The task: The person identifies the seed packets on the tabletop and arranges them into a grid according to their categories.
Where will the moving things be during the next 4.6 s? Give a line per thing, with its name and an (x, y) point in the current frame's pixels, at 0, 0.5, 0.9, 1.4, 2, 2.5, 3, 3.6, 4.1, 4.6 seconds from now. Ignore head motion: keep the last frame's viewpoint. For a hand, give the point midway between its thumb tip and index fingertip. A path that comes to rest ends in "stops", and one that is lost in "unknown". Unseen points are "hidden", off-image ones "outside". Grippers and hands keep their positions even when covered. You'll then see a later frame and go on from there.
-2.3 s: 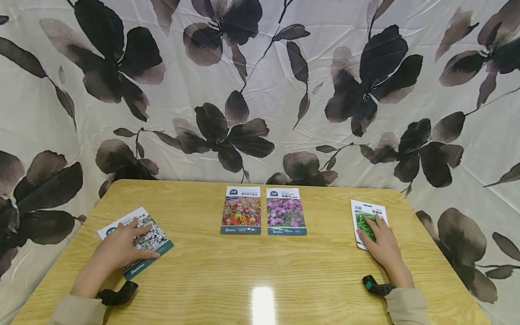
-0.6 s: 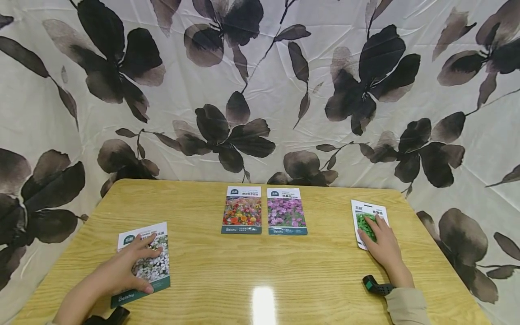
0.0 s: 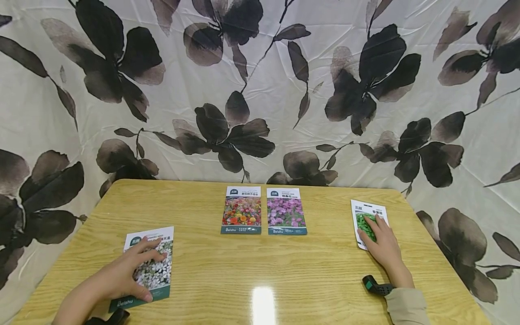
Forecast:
white flower seed packet: (145, 267) (146, 267) (147, 268) (152, 270) (154, 271) (156, 272) (158, 272) (161, 274) (164, 276) (168, 277)
left hand: (155, 276) (156, 269) (158, 270) (162, 273) (165, 274) (166, 276) (168, 277) (171, 277) (175, 281) (178, 281)

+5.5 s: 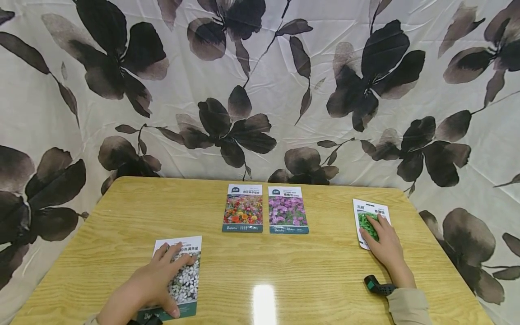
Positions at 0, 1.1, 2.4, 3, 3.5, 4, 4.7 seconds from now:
white flower seed packet: (174, 276) (182, 278) (191, 280) (196, 281) (201, 282) (206, 284) (211, 284)
left hand: (182, 281) (192, 284) (202, 286) (206, 286) (211, 286) (216, 287) (220, 286)

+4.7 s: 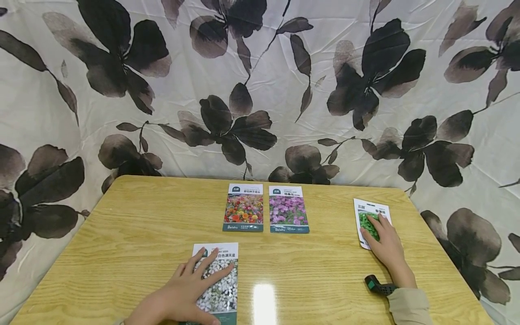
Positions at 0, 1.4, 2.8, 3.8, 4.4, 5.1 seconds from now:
white flower seed packet: (212, 283) (227, 283) (237, 277) hidden hidden (241, 276)
left hand: (221, 285) (233, 287) (243, 281) unknown

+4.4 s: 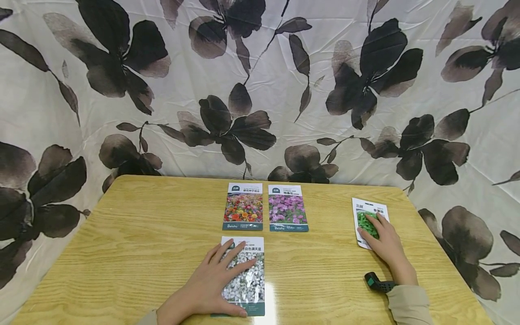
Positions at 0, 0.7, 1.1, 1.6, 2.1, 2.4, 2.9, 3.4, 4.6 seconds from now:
green herb seed packet: (373, 224) (372, 225) (371, 229) (368, 232) (368, 235) (366, 238) (364, 242) (362, 248) (353, 262)
right hand: (354, 221) (354, 222) (353, 225) (351, 227) (348, 230) (346, 233) (344, 237) (341, 243) (332, 257)

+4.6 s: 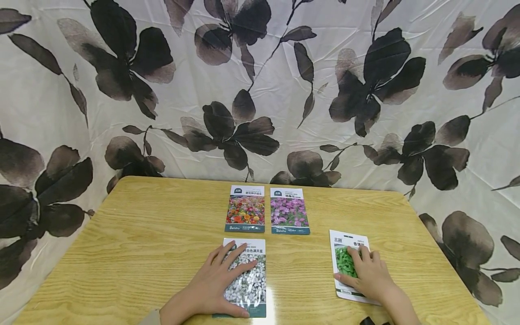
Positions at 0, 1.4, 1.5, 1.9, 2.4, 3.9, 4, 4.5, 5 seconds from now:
green herb seed packet: (353, 265) (344, 275) (343, 276) (338, 277) (334, 278) (313, 276) (312, 276) (308, 275) (301, 277)
right hand: (332, 261) (321, 271) (320, 271) (316, 273) (312, 275) (291, 270) (290, 270) (286, 269) (279, 271)

